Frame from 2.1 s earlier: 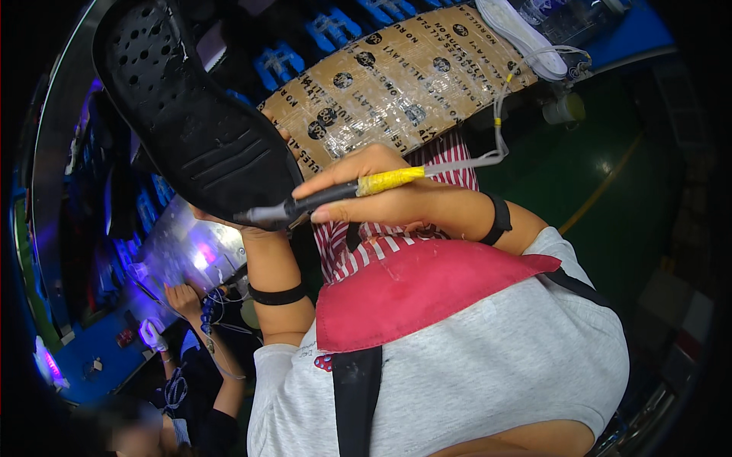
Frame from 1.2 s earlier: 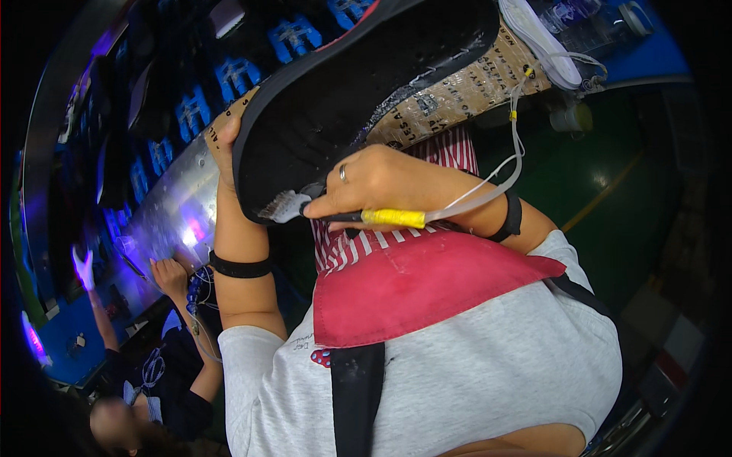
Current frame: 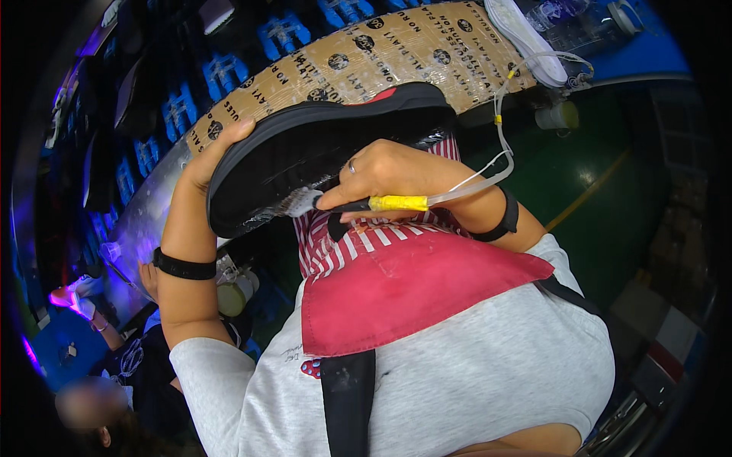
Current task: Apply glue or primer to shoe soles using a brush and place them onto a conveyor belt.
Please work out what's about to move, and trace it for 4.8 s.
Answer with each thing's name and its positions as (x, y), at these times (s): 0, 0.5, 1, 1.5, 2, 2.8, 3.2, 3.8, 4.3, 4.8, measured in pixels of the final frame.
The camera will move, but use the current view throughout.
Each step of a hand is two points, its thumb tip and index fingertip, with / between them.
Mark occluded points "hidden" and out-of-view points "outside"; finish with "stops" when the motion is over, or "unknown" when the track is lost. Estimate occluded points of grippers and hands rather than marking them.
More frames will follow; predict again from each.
glue brush with yellow-taped handle: (357, 205) (344, 213) (353, 202) (363, 203) (394, 67) (416, 85) (431, 84) (428, 97) (424, 100) (426, 103)
black shoe sole with red accent: (326, 149) (323, 143) (318, 157) (296, 149) (299, 148) (245, 126) hidden hidden hidden hidden
left hand: (246, 117)/(275, 120) (239, 111)/(276, 113) (237, 120)/(274, 123) (214, 132)/(260, 128) (208, 175)/(279, 125) (194, 216)/(247, 147) unknown
right hand: (354, 208)/(327, 201) (329, 213)/(312, 208) (342, 212)/(319, 201) (349, 222)/(327, 207) (360, 79)/(357, 65) (396, 90)/(394, 68) (414, 87)/(410, 68) (408, 100)/(402, 82) (406, 104)/(402, 86) (407, 108)/(401, 88)

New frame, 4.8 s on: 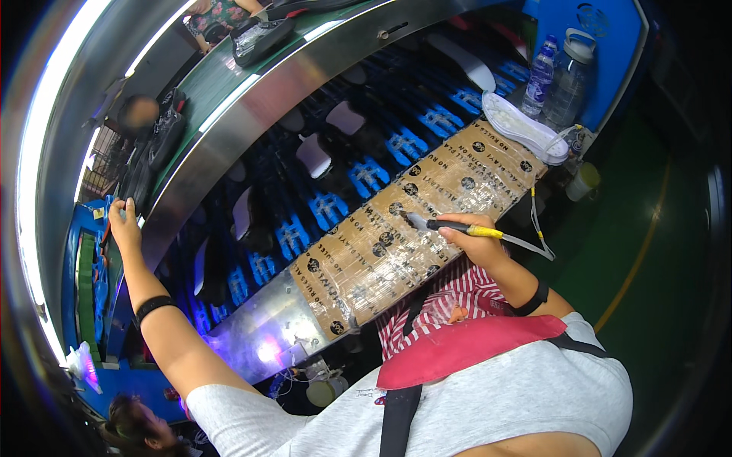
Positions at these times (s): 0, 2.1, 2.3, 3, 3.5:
glue brush with yellow-taped handle: (455, 226) (387, 260) (395, 240) (393, 275) (387, 304)
black shoe sole with red accent: (136, 185) (385, 236) (374, 238) (354, 239) (336, 236)
left hand: (130, 200)/(123, 200) (365, 275)/(396, 246) (358, 272)/(390, 241) (337, 275)/(372, 236) (325, 278)/(360, 236)
right hand: (443, 233)/(438, 219) (379, 256)/(374, 241) (379, 250)/(376, 233) (379, 277)/(375, 261) (378, 303)/(367, 289)

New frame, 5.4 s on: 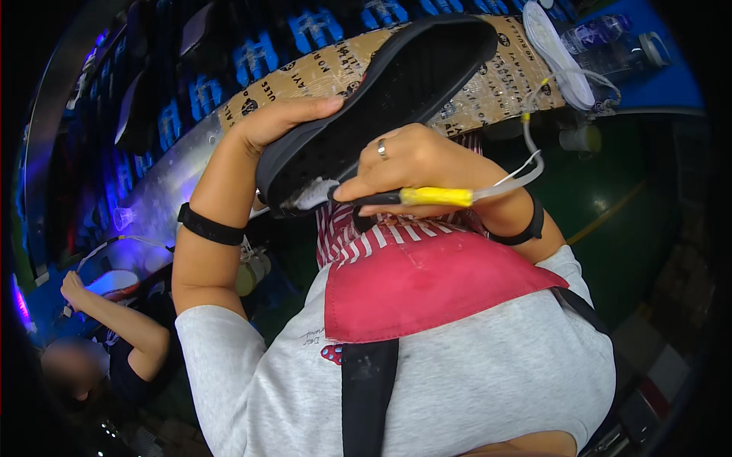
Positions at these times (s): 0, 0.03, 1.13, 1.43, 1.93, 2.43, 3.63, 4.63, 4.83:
glue brush with yellow-taped handle: (389, 198) (381, 198) (409, 181) (409, 176) (437, 119) (429, 106) (305, 153) (343, 203) (359, 183)
black shoe sole with red accent: (375, 112) (373, 114) (347, 142) (338, 131) (271, 118) (316, 147) hidden (278, 76) (263, 77)
left hand: (333, 100)/(352, 110) (337, 101)/(354, 112) (301, 125)/(317, 136) (292, 120)/(312, 123) (258, 111)/(289, 88) (262, 173)/(330, 145) unknown
right hand: (374, 211)/(354, 201) (371, 207)/(351, 196) (396, 199)/(375, 183) (396, 194)/(377, 179) (422, 142)/(411, 111) (411, 117)/(400, 90) (296, 153)/(291, 132) (325, 208)/(311, 188) (337, 197)/(325, 172)

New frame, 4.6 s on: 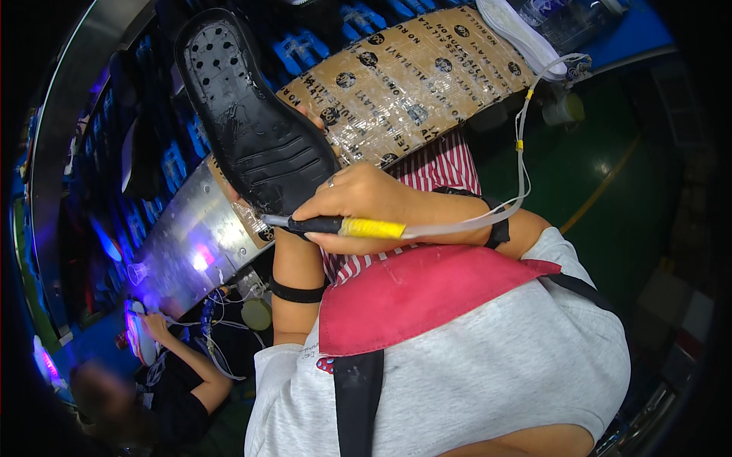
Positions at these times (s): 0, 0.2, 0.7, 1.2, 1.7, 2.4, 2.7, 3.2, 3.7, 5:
glue brush with yellow-taped handle: (332, 225) (343, 203) (338, 218) (352, 221) (351, 217) (367, 217) (382, 217) (384, 197) (385, 216) (394, 108)
black shoe sole with red accent: (254, 120) (240, 123) (217, 120) (245, 126) (321, 128) (341, 161) (337, 171) (332, 172) (335, 167) (295, 156)
left hand: (233, 197)/(282, 106) (220, 192)/(269, 109) (220, 152)/(247, 106) (193, 189)/(244, 109) (227, 144)/(280, 109) (296, 158)/(312, 140) (292, 142)/(326, 142) (289, 143)/(315, 140) (287, 139)/(314, 133) (246, 208)/(295, 166)
right hand: (316, 232)/(300, 216) (325, 221)/(310, 200) (326, 241)/(306, 221) (346, 256)/(322, 238) (339, 235)/(318, 224) (361, 234)/(339, 227) (375, 233)/(353, 228) (374, 223)/(352, 210) (379, 238)/(356, 228) (375, 118)/(371, 96)

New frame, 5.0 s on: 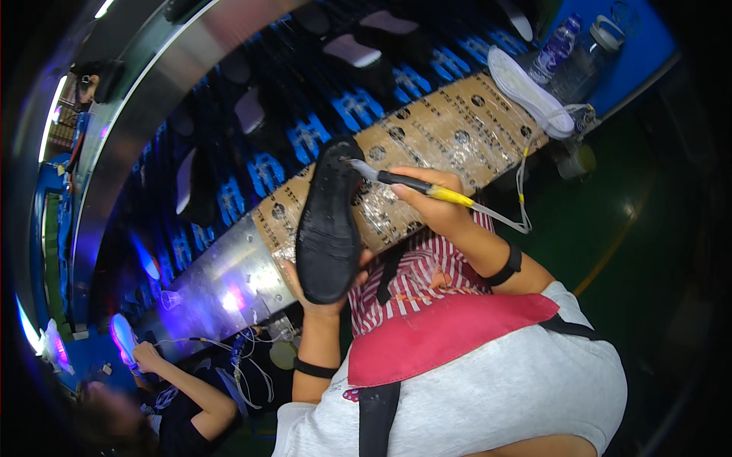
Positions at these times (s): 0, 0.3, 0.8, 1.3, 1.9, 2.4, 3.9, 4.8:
glue brush with yellow-taped handle: (412, 183) (425, 173) (430, 171) (437, 175) (438, 178) (435, 181) (441, 172) (430, 157)
black shoe sole with red accent: (329, 219) (315, 227) (99, 171) (80, 148) (80, 148) (93, 104) (58, 138) (96, 84)
left hand: (284, 259)/(330, 227) (275, 273)/(315, 232) (85, 266)/(96, 183) (70, 210)/(75, 205) (100, 124)/(58, 177) (101, 114)/(63, 156) (36, 171)/(46, 172) (73, 97)/(75, 111)
right hand: (395, 192)/(392, 172) (411, 180)/(407, 164) (418, 179)/(414, 161) (425, 182)/(421, 166) (426, 185)/(420, 169) (422, 188)/(417, 173) (431, 178)/(426, 163) (418, 162)/(417, 148)

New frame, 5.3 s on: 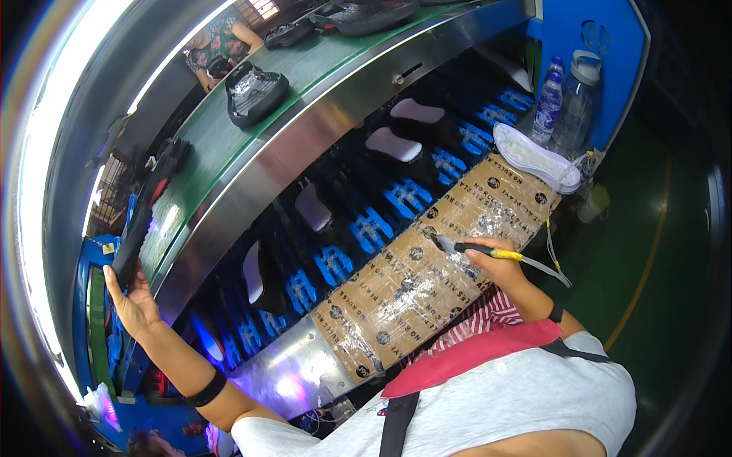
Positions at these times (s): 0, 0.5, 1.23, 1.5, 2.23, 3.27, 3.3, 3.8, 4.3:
glue brush with yellow-taped handle: (478, 249) (481, 266) (484, 268) (482, 249) (486, 261) stops
black shoe sole with red accent: (137, 228) (156, 189) (167, 196) stops
left hand: (106, 267)/(115, 259) (124, 203)/(133, 212) (155, 216)/(135, 228) (184, 251)/(160, 244) (182, 259)/(152, 253) (182, 256)/(162, 248) stops
right hand: (469, 256)/(465, 243) (472, 274)/(467, 261) (475, 276)/(470, 263) (487, 242)/(473, 242) (489, 251)/(476, 256) stops

